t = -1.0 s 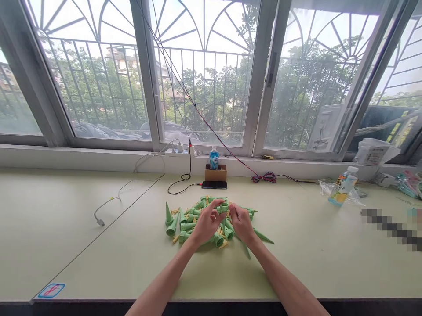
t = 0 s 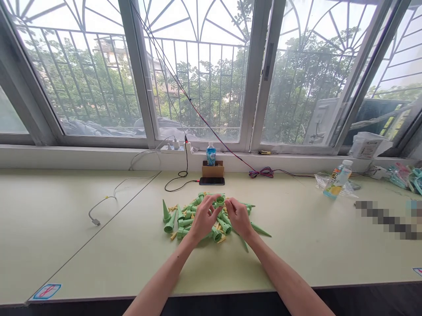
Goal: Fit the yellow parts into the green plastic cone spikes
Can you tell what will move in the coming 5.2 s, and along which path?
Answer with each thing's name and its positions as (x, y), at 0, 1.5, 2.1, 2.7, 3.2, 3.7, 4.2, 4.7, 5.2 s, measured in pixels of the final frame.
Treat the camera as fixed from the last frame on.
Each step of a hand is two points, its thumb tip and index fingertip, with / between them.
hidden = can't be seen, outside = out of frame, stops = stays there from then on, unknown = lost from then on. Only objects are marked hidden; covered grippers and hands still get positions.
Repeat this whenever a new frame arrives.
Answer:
left hand: (222, 206)/(223, 197) (217, 200)/(219, 200) (222, 205)/(221, 200) (224, 213)/(221, 196) (223, 213)/(224, 200) (223, 210)/(225, 204) (224, 208)/(225, 216) (228, 214)/(222, 216) (229, 220)/(223, 219)
right hand: (227, 201)/(228, 211) (222, 204)/(221, 204) (224, 203)/(226, 210) (226, 201)/(229, 213) (226, 201)/(230, 213) (228, 200)/(229, 213) (228, 200)/(230, 212) stops

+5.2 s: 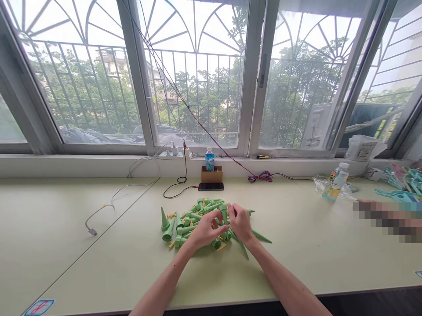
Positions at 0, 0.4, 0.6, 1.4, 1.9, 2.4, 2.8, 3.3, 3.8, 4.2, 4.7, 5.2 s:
left hand: (229, 227)/(223, 225) (227, 226)/(222, 223) (226, 224)/(222, 222) (223, 220)/(219, 222) (221, 214)/(221, 217) (217, 206)/(222, 208) (217, 206)/(222, 208) (220, 209)/(222, 206) (221, 211)/(220, 204) (222, 213)/(222, 203) (222, 215)/(222, 206) (222, 216)/(225, 208)

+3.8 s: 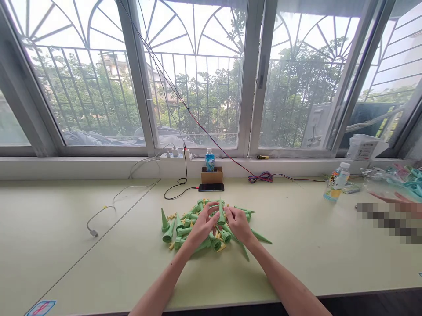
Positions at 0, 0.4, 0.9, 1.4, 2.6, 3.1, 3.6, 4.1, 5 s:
left hand: (221, 212)/(221, 205) (222, 214)/(223, 204) (222, 216)/(222, 206) (223, 217)/(225, 208) (227, 217)/(221, 217) (228, 221)/(223, 222) (229, 224)/(225, 218) (225, 221)/(224, 215) (223, 219)/(223, 215)

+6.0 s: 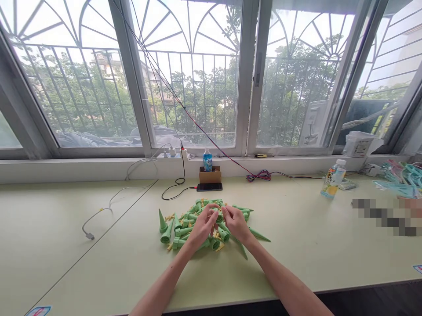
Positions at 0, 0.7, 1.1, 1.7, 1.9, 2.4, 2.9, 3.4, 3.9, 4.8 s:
left hand: (218, 212)/(220, 209) (223, 220)/(223, 207) (223, 224)/(225, 208) (222, 223)/(226, 208) (221, 221)/(223, 204) (216, 208)/(217, 229) (219, 210)/(222, 231) (220, 213)/(220, 231) (222, 216)/(212, 231) (223, 219)/(215, 226)

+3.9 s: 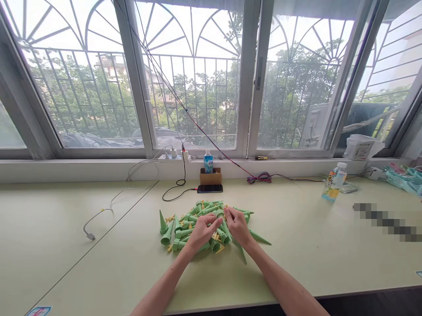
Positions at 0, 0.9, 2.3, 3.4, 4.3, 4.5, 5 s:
left hand: (223, 218)/(213, 233) (223, 221)/(215, 228) (221, 222)/(227, 214) (216, 211)/(215, 220) (221, 216)/(221, 231) (221, 218)/(221, 229) (224, 223)/(227, 219)

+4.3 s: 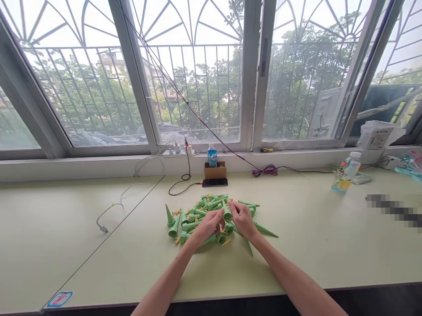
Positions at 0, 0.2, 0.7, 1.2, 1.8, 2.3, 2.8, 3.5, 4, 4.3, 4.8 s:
left hand: (226, 209)/(226, 223) (226, 211)/(226, 221) (229, 215)/(232, 212) (227, 216)/(233, 208) (224, 215)/(231, 208) (225, 210)/(225, 207) (227, 209)/(220, 223) (229, 212)/(222, 221) (228, 213)/(221, 220) (228, 214)/(221, 221) (228, 213)/(229, 217)

